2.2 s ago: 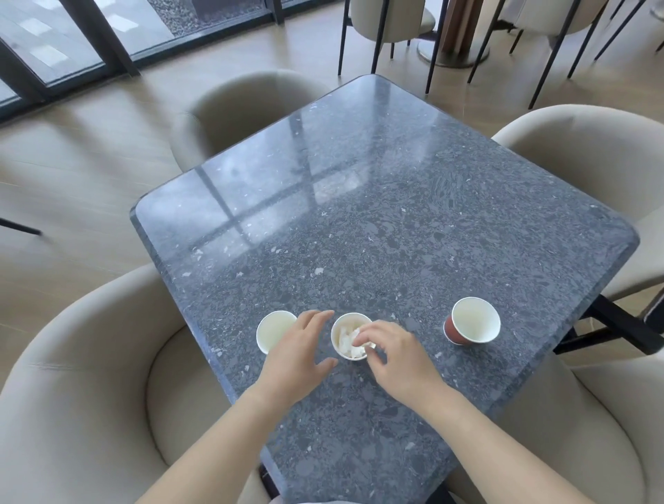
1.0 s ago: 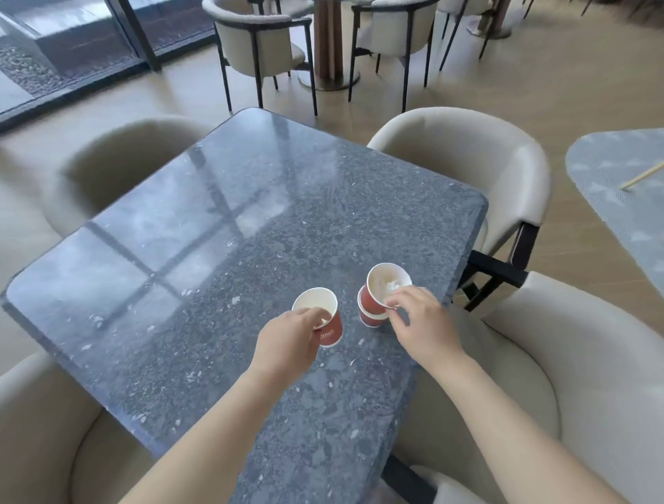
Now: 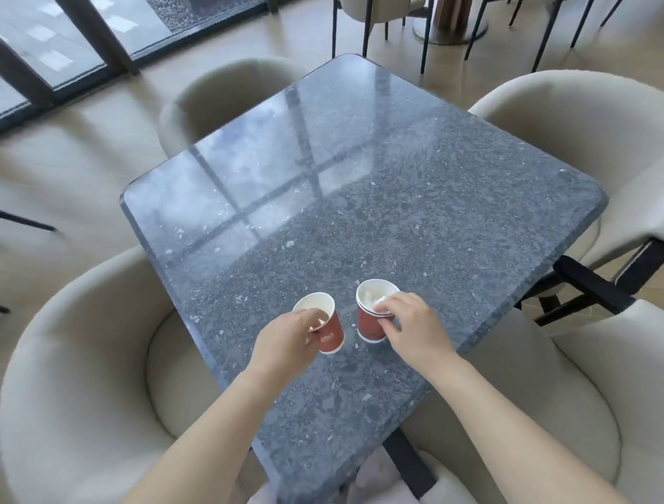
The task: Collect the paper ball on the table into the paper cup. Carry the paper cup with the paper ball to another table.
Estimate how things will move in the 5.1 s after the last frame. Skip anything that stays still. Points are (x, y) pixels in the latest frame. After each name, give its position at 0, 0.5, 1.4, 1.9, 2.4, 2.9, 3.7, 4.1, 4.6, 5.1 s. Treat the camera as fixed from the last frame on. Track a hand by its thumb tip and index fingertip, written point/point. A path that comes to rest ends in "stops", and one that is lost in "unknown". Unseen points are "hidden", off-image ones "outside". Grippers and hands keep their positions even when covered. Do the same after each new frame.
red paper cup: (321, 321) (208, 404) outside outside outside outside outside outside outside outside
red paper cup with tissue: (376, 303) (265, 375) outside outside outside outside outside outside outside outside
red paper cup: (371, 323) (268, 401) outside outside outside outside outside outside outside outside
left hand: (314, 331)/(325, 318) (206, 414)/(218, 394) outside outside outside outside outside outside outside outside
right hand: (384, 319)/(377, 312) (273, 392)/(263, 385) outside outside outside outside outside outside outside outside

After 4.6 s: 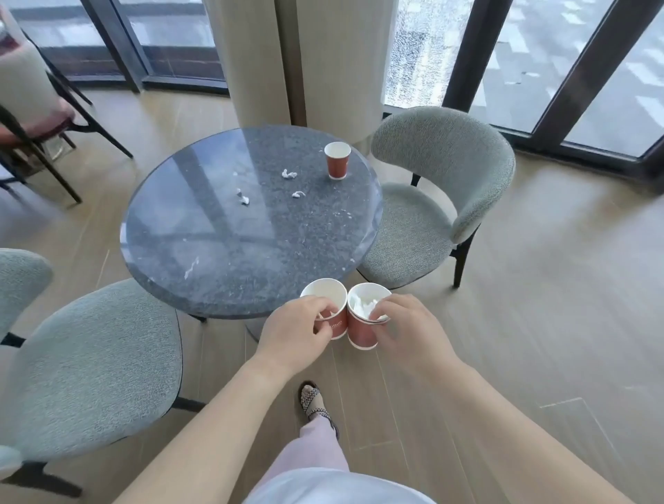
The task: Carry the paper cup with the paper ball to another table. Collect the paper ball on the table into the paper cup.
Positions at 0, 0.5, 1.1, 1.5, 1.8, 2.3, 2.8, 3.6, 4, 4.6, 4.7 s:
red paper cup: (327, 306) (281, 208) (261, 196) (268, 192) stops
red paper cup with tissue: (367, 308) (315, 208) (295, 194) (299, 184) stops
red paper cup: (363, 330) (307, 221) (291, 203) (298, 192) hidden hidden hidden hidden hidden hidden hidden
small white paper ball: (245, 200) (245, 200) (245, 200) (245, 200) (245, 200) (245, 200) (244, 198) (250, 169) (269, 171) (263, 178) (263, 178)
crumpled white paper ball: (288, 174) (288, 174) (288, 174) (288, 174) (288, 174) (288, 174) (287, 178) (300, 186) (302, 163) hidden hidden
thin white paper scrap: (298, 194) (298, 194) (298, 194) (298, 194) (298, 194) (298, 194) (298, 194) (296, 187) (295, 163) hidden hidden
left hand: (322, 325)/(336, 313) (277, 220)/(289, 214) (262, 205)/(268, 202) (269, 200)/(274, 197) (279, 188)/(274, 190) (247, 174)/(248, 172) (244, 199)/(241, 187) (255, 173)/(254, 170) (274, 178)/(274, 172) (256, 190)/(257, 180) (259, 190)/(260, 181)
right hand: (383, 329)/(372, 320) (319, 220)/(318, 215) (301, 201)/(301, 199) (304, 191)/(303, 188) (295, 178)/(296, 177) (287, 164)/(284, 164) (288, 183)/(277, 174) (297, 184)/(294, 187) (295, 164)/(293, 163) (275, 175)/(265, 171) (284, 174)/(275, 170)

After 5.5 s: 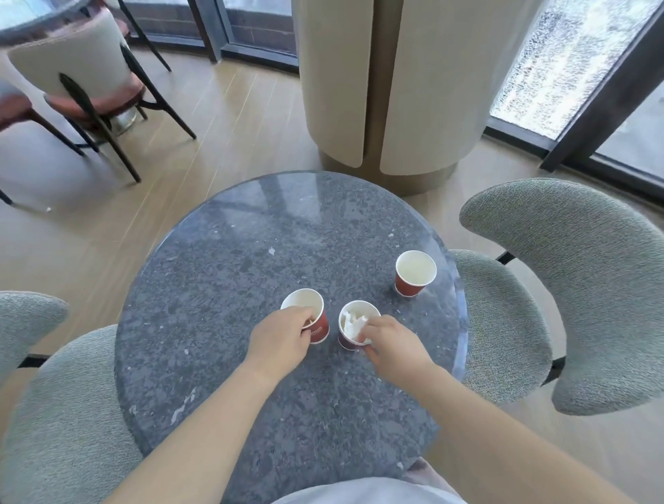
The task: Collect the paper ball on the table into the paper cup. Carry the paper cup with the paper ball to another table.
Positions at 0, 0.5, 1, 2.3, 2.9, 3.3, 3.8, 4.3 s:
red paper cup: (307, 314) (395, 258) (422, 257) (263, 368) outside outside outside hidden
red paper cup with tissue: (358, 322) (428, 321) (454, 313) (305, 353) outside outside outside outside
red paper cup: (351, 341) (422, 341) (449, 332) (312, 382) outside outside outside outside
red paper cup: (414, 273) (414, 273) (414, 273) (281, 385) outside outside outside outside
left hand: (305, 326)/(311, 319) (393, 275)/(401, 266) (418, 270)/(428, 266) (266, 381)/(269, 381) outside outside outside unknown
right hand: (367, 340)/(362, 338) (435, 335)/(426, 330) (465, 330)/(452, 325) (315, 370)/(308, 366) outside outside outside outside

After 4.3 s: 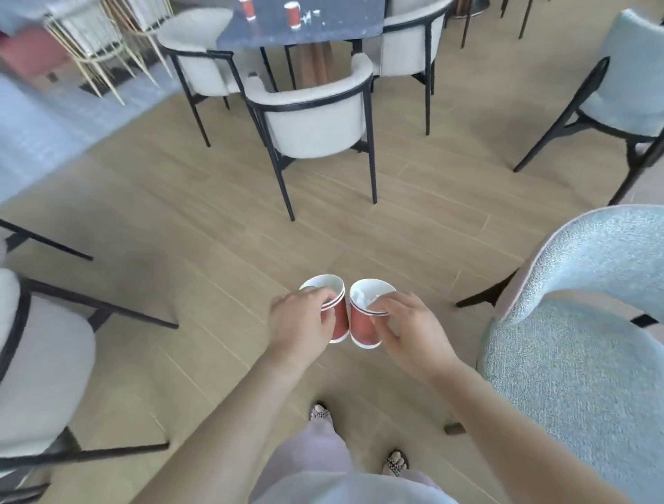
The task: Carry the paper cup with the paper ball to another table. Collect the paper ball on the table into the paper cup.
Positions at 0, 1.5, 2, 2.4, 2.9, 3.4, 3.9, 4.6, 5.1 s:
red paper cup: (327, 297) (322, 102) (367, 54) (383, 22) (397, 5) outside outside outside outside
red paper cup with tissue: (370, 303) (343, 99) (389, 52) (400, 20) (413, 0) outside outside outside outside
red paper cup: (364, 328) (350, 137) (391, 92) (401, 60) (411, 40) (418, 13) (379, 9) (351, 17) (349, 21)
red paper cup: (337, 321) (326, 111) (370, 62) (385, 29) (399, 9) outside outside outside hidden
left hand: (325, 305)/(330, 301) (323, 101)/(325, 103) (367, 53)/(370, 54) (383, 24)/(386, 23) (397, 5)/(399, 3) outside outside outside outside
right hand: (381, 315)/(369, 307) (349, 101)/(343, 100) (395, 53)/(391, 52) (405, 21)/(399, 20) (417, 1)/(413, 0) outside outside outside outside

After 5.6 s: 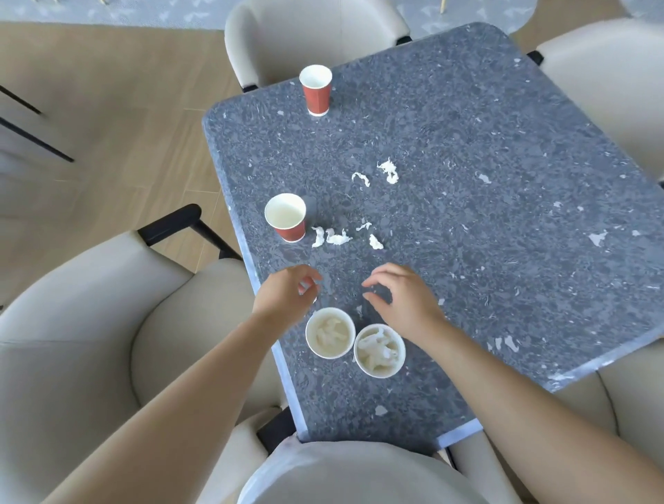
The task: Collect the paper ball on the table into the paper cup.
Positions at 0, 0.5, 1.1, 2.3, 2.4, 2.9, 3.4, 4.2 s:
red paper cup: (330, 333) (330, 333) (330, 333) (330, 333) (330, 333) (330, 333) (330, 333) (338, 307)
red paper cup with tissue: (379, 350) (379, 350) (379, 350) (379, 350) (379, 350) (379, 350) (379, 350) (379, 335)
twisted white paper scraps: (332, 238) (332, 238) (339, 238) (336, 282) (339, 298) (324, 321) hidden hidden
small white paper ball: (376, 242) (376, 242) (375, 240) (376, 283) (378, 294) (349, 318) hidden hidden
left hand: (312, 286)/(321, 279) (307, 290)/(323, 291) (335, 241)/(337, 228) (329, 287)/(337, 280) (334, 302)/(341, 295) (318, 330)/(333, 304) (330, 333)/(346, 312) (343, 331)/(347, 292)
right hand: (367, 291)/(365, 286) (366, 263)/(363, 259) (371, 243)/(363, 225) (365, 284)/(363, 282) (369, 295)/(366, 293) (342, 322)/(342, 313) (370, 334)/(363, 321) (390, 311)/(383, 306)

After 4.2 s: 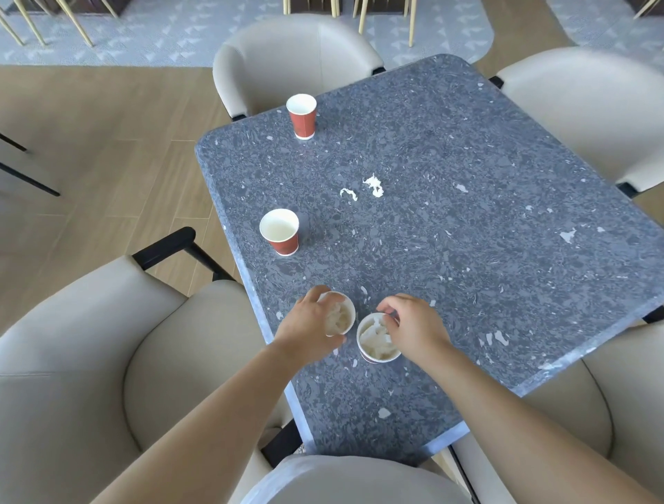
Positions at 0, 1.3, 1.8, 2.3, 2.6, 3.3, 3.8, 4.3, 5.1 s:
red paper cup: (336, 313) (344, 226) (344, 226) (344, 226) (344, 226) (342, 234) (290, 185) (277, 215) (280, 164)
red paper cup with tissue: (378, 337) (380, 236) (380, 236) (380, 236) (380, 236) (381, 234) (355, 228) (354, 231) (325, 153)
red paper cup: (370, 357) hidden hidden hidden hidden hidden (350, 252) (350, 255) (321, 176)
red paper cup: hidden hidden hidden hidden hidden (348, 257) (306, 209) (288, 233) (291, 184)
red paper cup: (281, 232) (281, 232) (281, 232) (281, 232) (281, 232) (281, 232) (281, 232) (281, 232) (292, 184)
curled white paper strip: (349, 193) (349, 193) (353, 193) (362, 185) (349, 214) hidden hidden hidden hidden
crumpled white paper ball: (373, 186) (373, 186) (376, 187) (389, 179) (376, 216) (379, 228) hidden hidden hidden
left hand: (343, 335)/(344, 297) (353, 189)/(344, 175) (351, 196)/(355, 189) (351, 188)/(356, 186) (348, 216)/(351, 206) (344, 242)/(354, 233) (294, 202)/(299, 188) (278, 227)/(285, 218) (281, 174)/(290, 164)
right hand: (386, 313)/(379, 308) (386, 192)/(385, 187) (379, 190)/(370, 179) (388, 186)/(385, 176) (381, 228)/(374, 215) (379, 251)/(374, 245) (362, 239)/(358, 237) (362, 242)/(358, 238) (331, 160)/(329, 160)

